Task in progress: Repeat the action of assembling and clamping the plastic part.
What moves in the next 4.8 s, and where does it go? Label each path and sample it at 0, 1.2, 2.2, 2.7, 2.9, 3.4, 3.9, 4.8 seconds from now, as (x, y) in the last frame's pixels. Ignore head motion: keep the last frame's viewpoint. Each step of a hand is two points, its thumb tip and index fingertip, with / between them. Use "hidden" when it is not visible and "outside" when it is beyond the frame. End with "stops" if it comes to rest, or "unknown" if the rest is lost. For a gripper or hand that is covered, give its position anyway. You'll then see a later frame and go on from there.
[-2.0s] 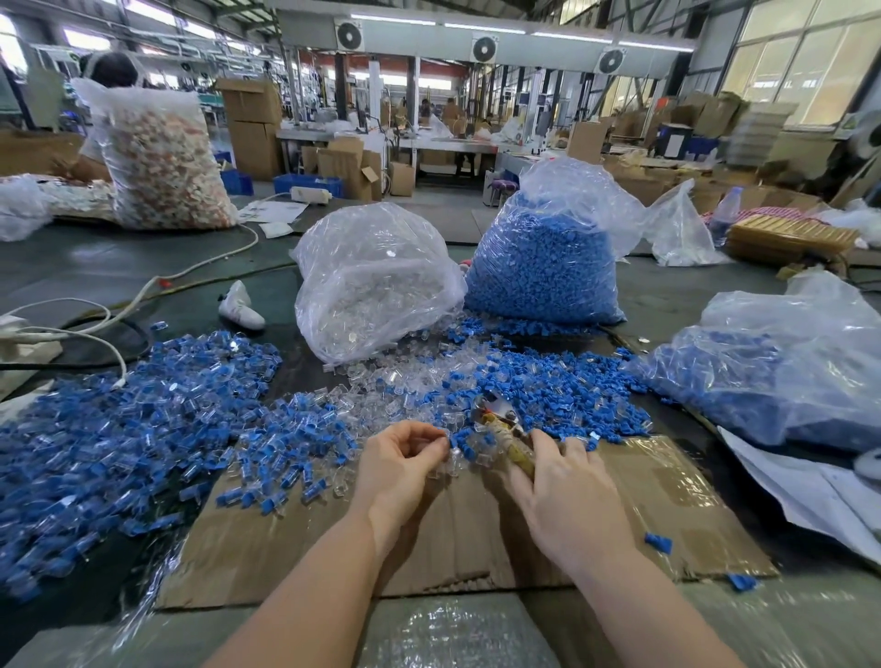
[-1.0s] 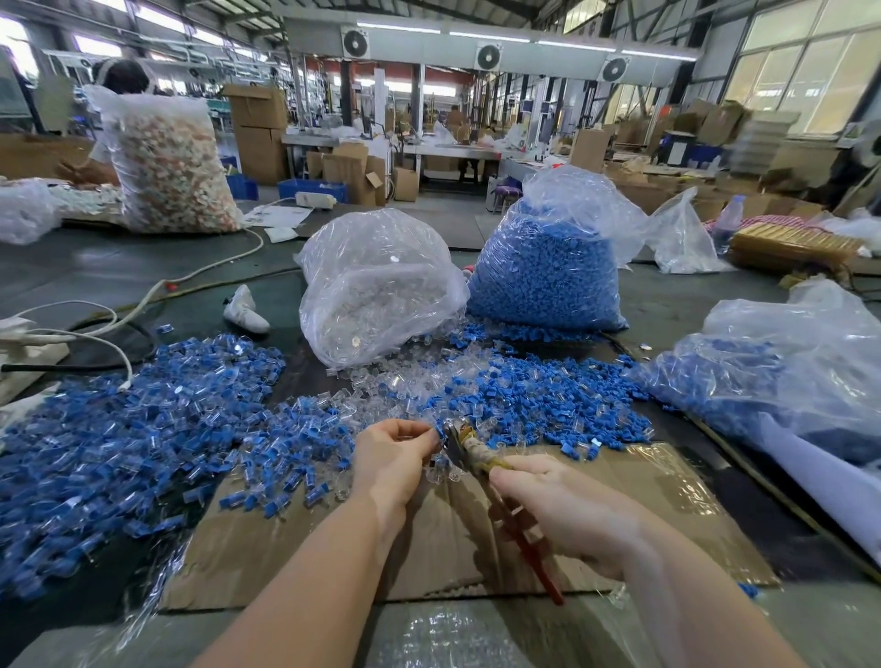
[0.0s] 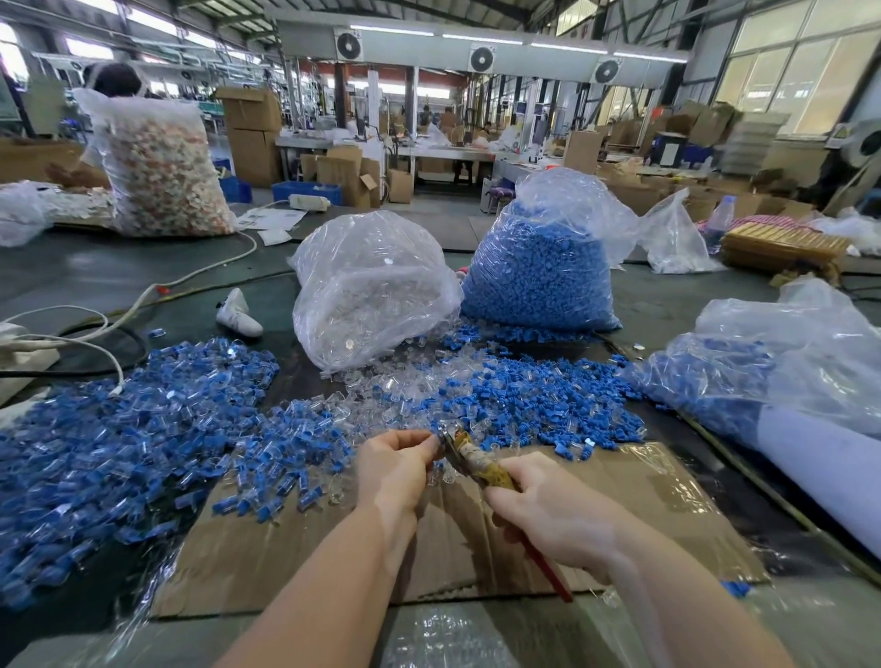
pliers with red and taped handles: (496, 485) (529, 477) (540, 479) (540, 479) (540, 479) (540, 479) (540, 479) (513, 467)
left hand: (437, 441)/(438, 439) (356, 432)/(360, 402) (460, 465)/(459, 445) (448, 466)/(453, 458) (442, 469)/(451, 450) (452, 484)/(463, 475) (451, 481)/(463, 469) (445, 477)/(451, 469)
right hand: (480, 487)/(492, 509) (514, 481)/(538, 433) (545, 427)/(542, 427) (474, 481)/(464, 457) (466, 479)/(463, 476) (457, 489)/(456, 488) (458, 492)/(450, 475) (494, 466)/(521, 432)

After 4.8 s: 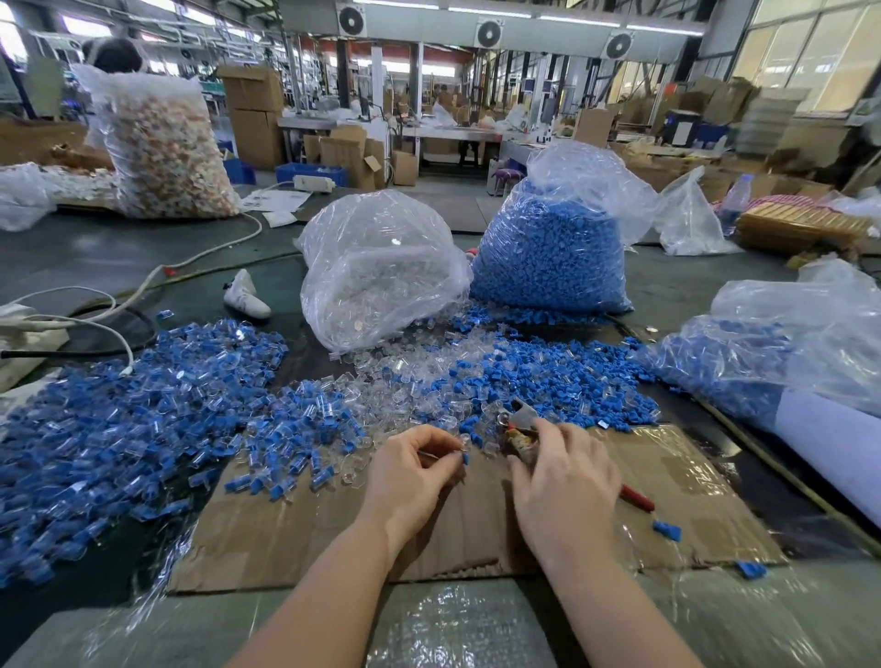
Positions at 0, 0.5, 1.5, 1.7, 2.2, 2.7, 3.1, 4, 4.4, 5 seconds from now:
pliers with red and taped handles: (529, 448) (540, 443) (509, 474) (508, 473) (551, 446) (546, 456) (559, 462) stops
small clear plastic cap: (461, 453) (459, 436) (447, 428) (447, 428) hidden hidden hidden hidden hidden hidden
small blue plastic insert: (464, 457) (463, 439) (450, 434) (450, 433) hidden hidden hidden hidden hidden hidden
left hand: (459, 458)/(464, 450) (454, 442)/(458, 435) (441, 428)/(440, 422) (441, 430)/(441, 420) (360, 403)/(369, 392) (428, 430)/(436, 416) (464, 443)/(469, 427) (471, 449)/(472, 433) (473, 462)/(475, 445) (467, 452)/(476, 441)
right hand: (508, 448)/(535, 414) (526, 440)/(543, 440) (510, 486)/(504, 491) (509, 476)/(501, 490) (545, 455)/(553, 415) (528, 457)/(561, 406) (585, 423)/(578, 409) (563, 423)/(555, 417) (481, 463)/(469, 446) (483, 471)/(477, 457)

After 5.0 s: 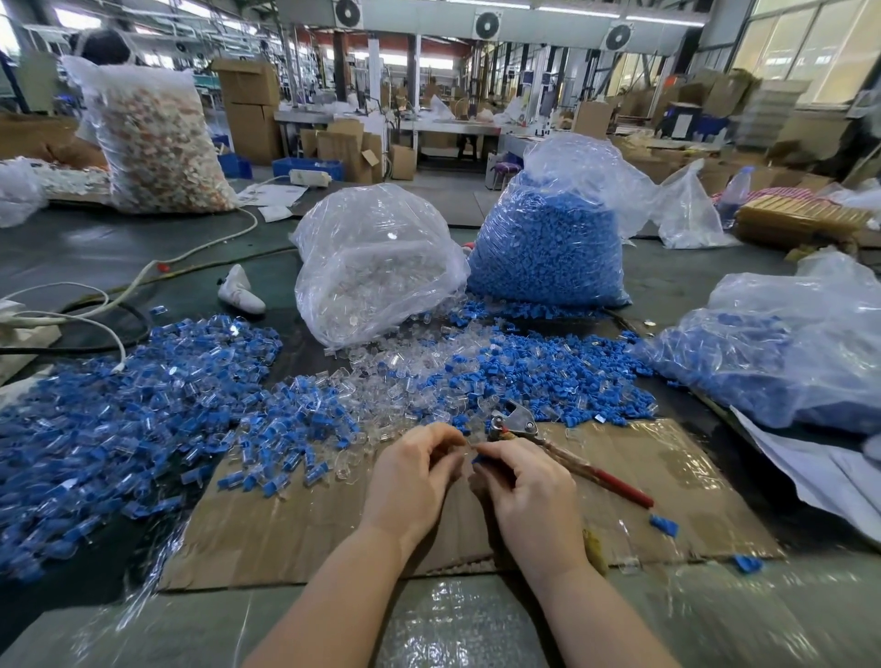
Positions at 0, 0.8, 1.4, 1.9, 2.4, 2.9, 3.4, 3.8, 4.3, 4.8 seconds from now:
pliers with red and taped handles: (556, 459) (556, 459) (556, 459) (556, 459) (556, 459) (536, 460) (508, 441) (507, 457) stops
small clear plastic cap: (465, 450) (463, 442) (463, 448) (461, 448) (465, 450) (458, 435) (448, 412) (444, 414) (446, 414) (439, 408)
small blue plastic insert: (478, 459) (472, 460) (470, 449) (468, 451) (470, 454) (462, 438) (451, 418) (446, 418) (449, 418) (441, 421)
left hand: (462, 448)/(471, 437) (454, 444)/(462, 426) (457, 455)/(466, 443) (455, 451)/(465, 444) (463, 449)/(469, 445) (454, 439)/(460, 436) (444, 410)/(447, 406) (435, 411)/(440, 408) (440, 411)/(444, 409) (432, 406)/(437, 403)
right hand: (478, 467)/(472, 453) (476, 468)/(469, 455) (473, 454)/(482, 469) (463, 461)/(471, 456) (467, 463)/(462, 445) (517, 464)/(570, 421) (487, 423)/(506, 463) (501, 486)/(488, 480) (498, 463)/(500, 474) (487, 482)/(482, 475)

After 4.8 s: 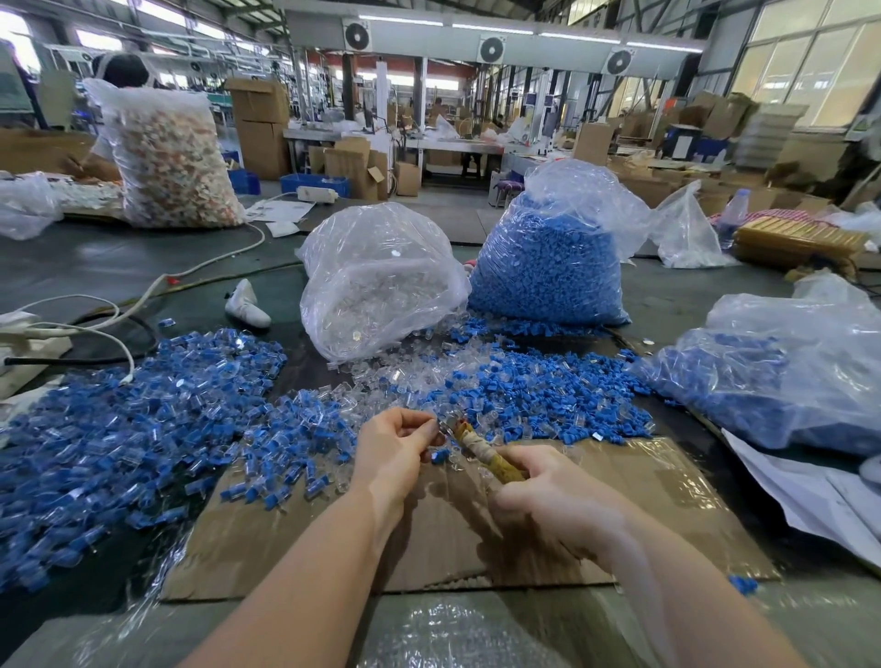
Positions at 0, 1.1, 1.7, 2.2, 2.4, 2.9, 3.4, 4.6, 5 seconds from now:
pliers with red and taped handles: (502, 470) (529, 466) (537, 472) stops
small blue plastic insert: hidden hidden hidden hidden hidden hidden (480, 457) (463, 468) (462, 468)
left hand: (432, 422)/(437, 419) (415, 426)/(422, 409) (452, 455)/(455, 432) (493, 480)/(504, 454) (488, 481)/(490, 459) (470, 479)/(470, 458) (464, 469)/(469, 453) (454, 467)/(461, 458) (457, 467)/(461, 457)
right hand: (485, 498)/(480, 491) (515, 475)/(539, 424) (585, 441)/(560, 415) (566, 433)/(566, 438) (571, 436)/(564, 437) (560, 419)/(566, 426) (485, 456)/(483, 460) (465, 473)/(462, 476) (462, 474)/(455, 461)

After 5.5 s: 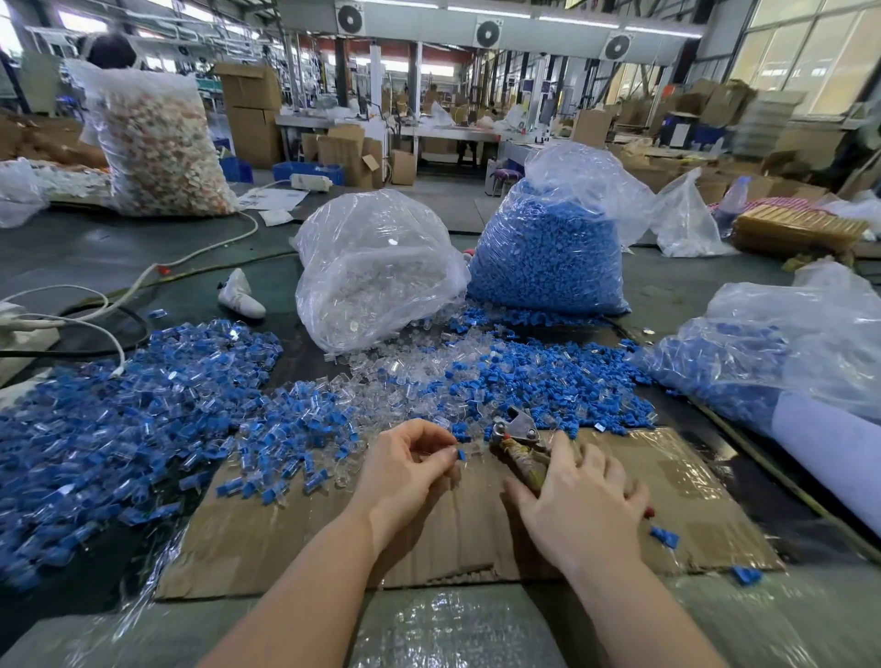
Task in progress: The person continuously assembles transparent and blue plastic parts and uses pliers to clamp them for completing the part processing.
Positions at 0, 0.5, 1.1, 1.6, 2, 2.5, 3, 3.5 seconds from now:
pliers with red and taped handles: (529, 464) (527, 451) (521, 491) (522, 494) (522, 496) (518, 492) (543, 465) (546, 459)
small clear plastic cap: (456, 449) (449, 431) (444, 433) (445, 438) (443, 438) (439, 434) hidden hidden
small blue plastic insert: (460, 453) (453, 434) (448, 433) (449, 440) hidden hidden hidden hidden
left hand: (453, 453)/(457, 444) (447, 438)/(444, 430) (441, 438)/(437, 430) (440, 435)/(435, 429) (437, 436)/(433, 428) (432, 434)/(428, 426) (398, 425)/(406, 421) (378, 431)/(374, 420)
right hand: (507, 466)/(559, 423) (515, 441)/(525, 464) (513, 513)/(501, 511) (514, 503)/(499, 506) (505, 492)/(506, 496) (504, 520)/(475, 501) (517, 462)/(538, 415) (519, 454)/(552, 406)

